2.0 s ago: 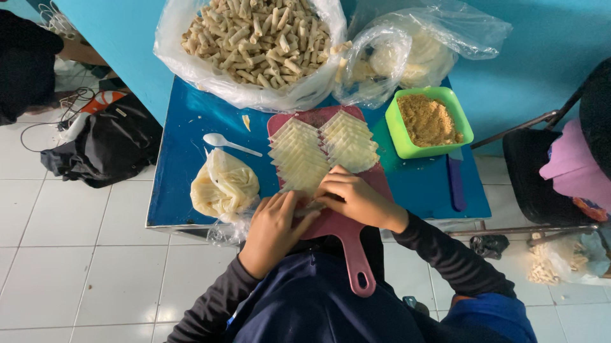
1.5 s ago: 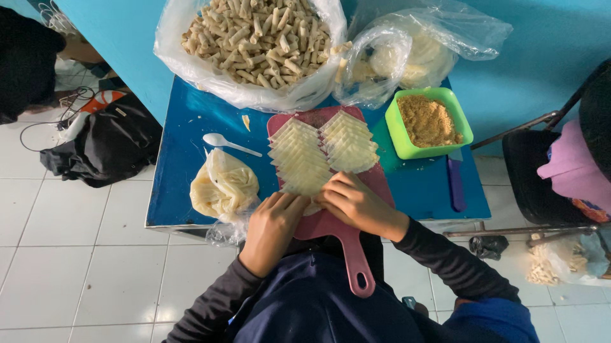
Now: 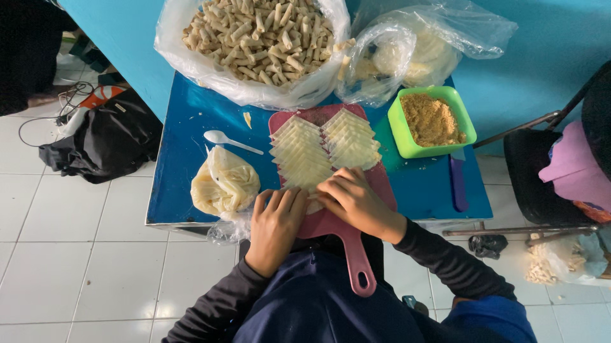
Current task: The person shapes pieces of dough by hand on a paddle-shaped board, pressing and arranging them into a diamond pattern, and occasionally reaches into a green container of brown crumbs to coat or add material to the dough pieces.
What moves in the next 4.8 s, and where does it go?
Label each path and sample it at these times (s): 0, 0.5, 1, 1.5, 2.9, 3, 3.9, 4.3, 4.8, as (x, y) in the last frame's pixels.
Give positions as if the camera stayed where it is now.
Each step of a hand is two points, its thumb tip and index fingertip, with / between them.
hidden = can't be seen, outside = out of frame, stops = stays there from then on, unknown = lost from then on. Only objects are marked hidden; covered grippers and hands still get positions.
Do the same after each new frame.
thin pale dough wrapper: (313, 197) (315, 188) (316, 178) hidden hidden hidden hidden hidden hidden
left hand: (306, 205)/(304, 192) (301, 201)/(300, 175) (302, 211)/(301, 193) (302, 212)/(292, 192) (302, 215)/(288, 198) (301, 215)/(286, 200) stops
right hand: (321, 203)/(319, 191) (323, 199)/(321, 194) (326, 183)/(323, 173) (424, 101)/(415, 97) (373, 154)/(372, 151) (341, 178)/(341, 174) (310, 204)/(311, 196) (320, 196)/(319, 191) (321, 198)/(316, 192)

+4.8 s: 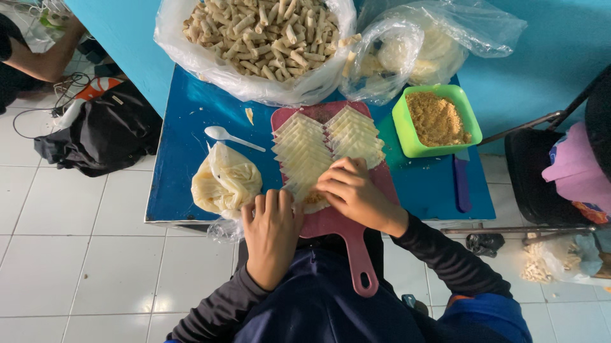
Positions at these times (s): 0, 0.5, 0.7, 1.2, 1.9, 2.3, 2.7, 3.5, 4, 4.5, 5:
thin pale dough wrapper: (311, 199) (319, 199) (321, 200) (320, 198) (318, 202) (319, 202) (315, 196) (316, 197) (316, 195) (316, 194) (316, 185)
left hand: (299, 204)/(286, 202) (319, 204)/(307, 198) (314, 203)/(310, 198) (317, 207)/(312, 196) (299, 224)/(311, 203) (301, 218)/(306, 201) (312, 199)/(304, 196) (307, 204)/(309, 192) (307, 199)/(307, 188) (303, 200)/(307, 184) (300, 200)/(305, 181)
right hand: (322, 196)/(317, 190) (340, 193)/(338, 187) (337, 196)/(340, 188) (325, 202)/(329, 190) (334, 208)/(322, 198) (326, 221)/(323, 198) (322, 198)/(321, 190) (322, 204)/(324, 191) (323, 196)/(321, 185) (323, 193)/(320, 184) (325, 189)/(319, 176)

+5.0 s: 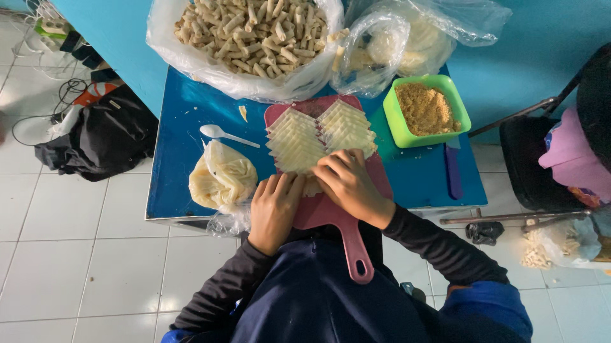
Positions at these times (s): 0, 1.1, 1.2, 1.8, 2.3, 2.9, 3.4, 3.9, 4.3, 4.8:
thin pale dough wrapper: (311, 178) (324, 157) (320, 164) (320, 165) (329, 164) (278, 47) hidden hidden hidden hidden
left hand: (297, 194)/(302, 175) (289, 183)/(287, 167) (289, 184)/(288, 169) (290, 183)/(292, 169) (290, 183)/(288, 167) (288, 188)/(287, 170) (283, 195)/(286, 174) (283, 197)/(282, 178) (286, 195)/(279, 184) (301, 195)/(283, 190)
right hand: (321, 182)/(315, 170) (316, 159)/(316, 152) (314, 171)/(313, 160) (323, 171)/(322, 160) (332, 172)/(340, 156) (352, 82)/(349, 52) (418, 112)/(409, 98) (408, 120)/(409, 117) (407, 113)/(409, 111) (305, 184)/(302, 177)

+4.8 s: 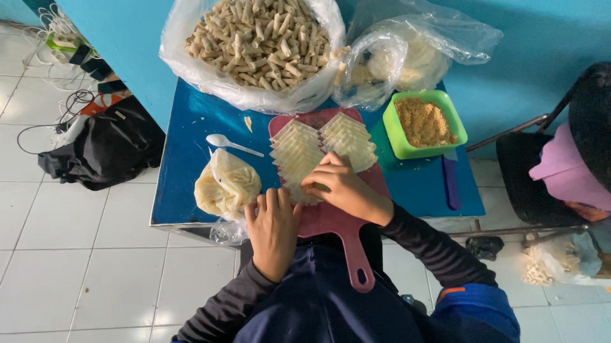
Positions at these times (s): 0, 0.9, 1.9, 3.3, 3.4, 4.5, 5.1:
thin pale dough wrapper: (303, 192) (308, 193) (308, 194) (317, 190) (316, 190) (313, 194) (313, 197)
left hand: (302, 205)/(285, 199) (304, 204)/(292, 190) (296, 191)/(288, 192) (306, 194)/(305, 180) (308, 194)/(306, 178) (309, 196)/(303, 183) (300, 206)/(303, 195)
right hand: (306, 194)/(304, 187) (315, 191)/(314, 183) (313, 191)/(318, 185) (327, 191)/(331, 185) (327, 190)/(330, 184) (323, 198)/(318, 191) (321, 214)/(316, 192)

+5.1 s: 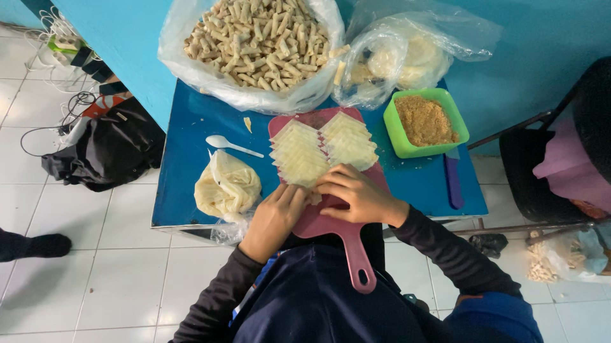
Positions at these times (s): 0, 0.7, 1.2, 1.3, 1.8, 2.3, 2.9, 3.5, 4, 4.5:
thin pale dough wrapper: (313, 197) (311, 192) (311, 193) (311, 193) (312, 189) (311, 183) (311, 182) (310, 178) (310, 175) (330, 138)
left hand: (301, 206)/(304, 195) (306, 191)/(303, 185) (297, 207)/(305, 187) (300, 205)/(303, 191) (303, 196)/(305, 184) (304, 191)/(301, 183) (298, 195)/(301, 178) (302, 198)/(301, 177) (295, 203)/(295, 187) (296, 205)/(296, 192)
right hand: (322, 214)/(317, 192) (316, 189)/(314, 180) (322, 196)/(318, 186) (322, 197)/(318, 185) (318, 188)/(315, 180) (317, 184)/(314, 175) (319, 187)/(316, 177) (320, 187)/(314, 178) (312, 181)/(307, 165) (330, 145)/(327, 139)

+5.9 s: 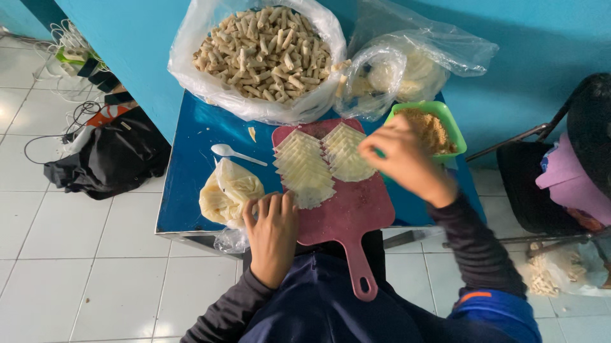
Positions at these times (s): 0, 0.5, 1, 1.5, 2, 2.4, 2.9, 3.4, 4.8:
left hand: (295, 206)/(290, 193) (296, 206)/(282, 204) (292, 204)/(285, 200) (295, 205)/(285, 196) (313, 203)/(301, 188) (310, 205)/(306, 195) (310, 203)/(304, 190) (302, 205)/(304, 197) (307, 195)/(303, 191)
right hand: (363, 154)/(366, 153) (313, 202)/(309, 194) (310, 198)/(310, 192) (316, 197)/(315, 193) (332, 195)/(335, 187) (329, 198)/(330, 190) (321, 199)/(318, 192) (321, 213)/(318, 196) (322, 196)/(319, 189)

